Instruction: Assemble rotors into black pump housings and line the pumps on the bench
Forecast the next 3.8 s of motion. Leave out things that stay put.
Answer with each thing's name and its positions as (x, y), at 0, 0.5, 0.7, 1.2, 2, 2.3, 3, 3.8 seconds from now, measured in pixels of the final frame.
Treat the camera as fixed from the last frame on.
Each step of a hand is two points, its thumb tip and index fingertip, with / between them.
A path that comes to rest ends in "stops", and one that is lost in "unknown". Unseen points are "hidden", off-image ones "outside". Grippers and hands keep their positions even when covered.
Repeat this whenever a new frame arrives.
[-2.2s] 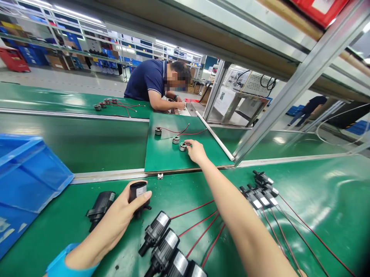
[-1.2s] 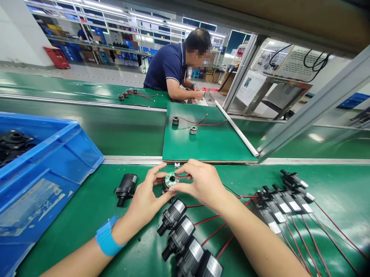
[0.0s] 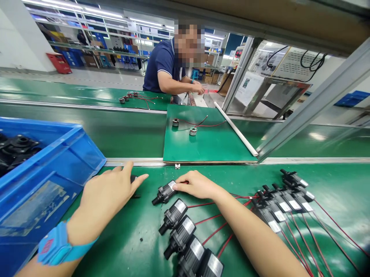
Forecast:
black pump housing: (166, 192) (167, 201) stops
black pump housing: (133, 181) (159, 176) (159, 176) (156, 177) (161, 180) (161, 182) (161, 181) (160, 174)
rotor with red wire: (193, 132) (192, 132) (193, 132) (165, 168) (165, 175) (165, 178) hidden hidden
left hand: (144, 176)/(131, 170) (165, 180)/(164, 166) (166, 180)/(163, 167) (168, 181)/(163, 161) (168, 184)/(162, 164) (167, 185)/(162, 165) (163, 184)/(169, 176) (162, 176)/(165, 162)
right hand: (173, 187)/(177, 193) (194, 137)/(192, 131) (196, 131)/(194, 130) (173, 166)/(173, 162) (163, 183)/(163, 169) (163, 191)/(160, 167) (162, 186)/(161, 175) (166, 175)/(163, 172)

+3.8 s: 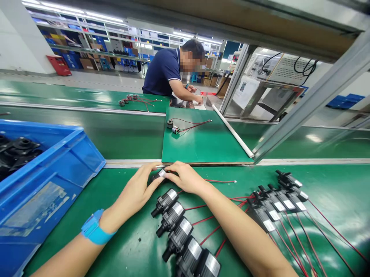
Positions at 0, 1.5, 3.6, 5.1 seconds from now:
bunch of black pumps with red wires: (182, 241) (121, 236) (219, 217) hidden
left hand: (160, 178)/(163, 164) (115, 260)/(117, 229) (208, 217)/(210, 191) unknown
right hand: (164, 177)/(162, 174) (134, 236)/(136, 200) (211, 235)/(225, 200) unknown

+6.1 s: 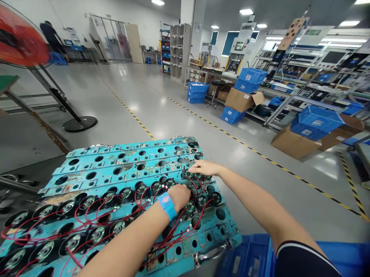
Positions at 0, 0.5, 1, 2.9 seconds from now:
bunch of black pumps with red wires: (194, 177) (182, 184) (181, 183) hidden
left hand: (192, 198)/(190, 195) (172, 192)/(173, 192) (168, 199)/(168, 204) unknown
right hand: (188, 171)/(194, 176) (178, 179)/(190, 181) (183, 178)/(191, 180) unknown

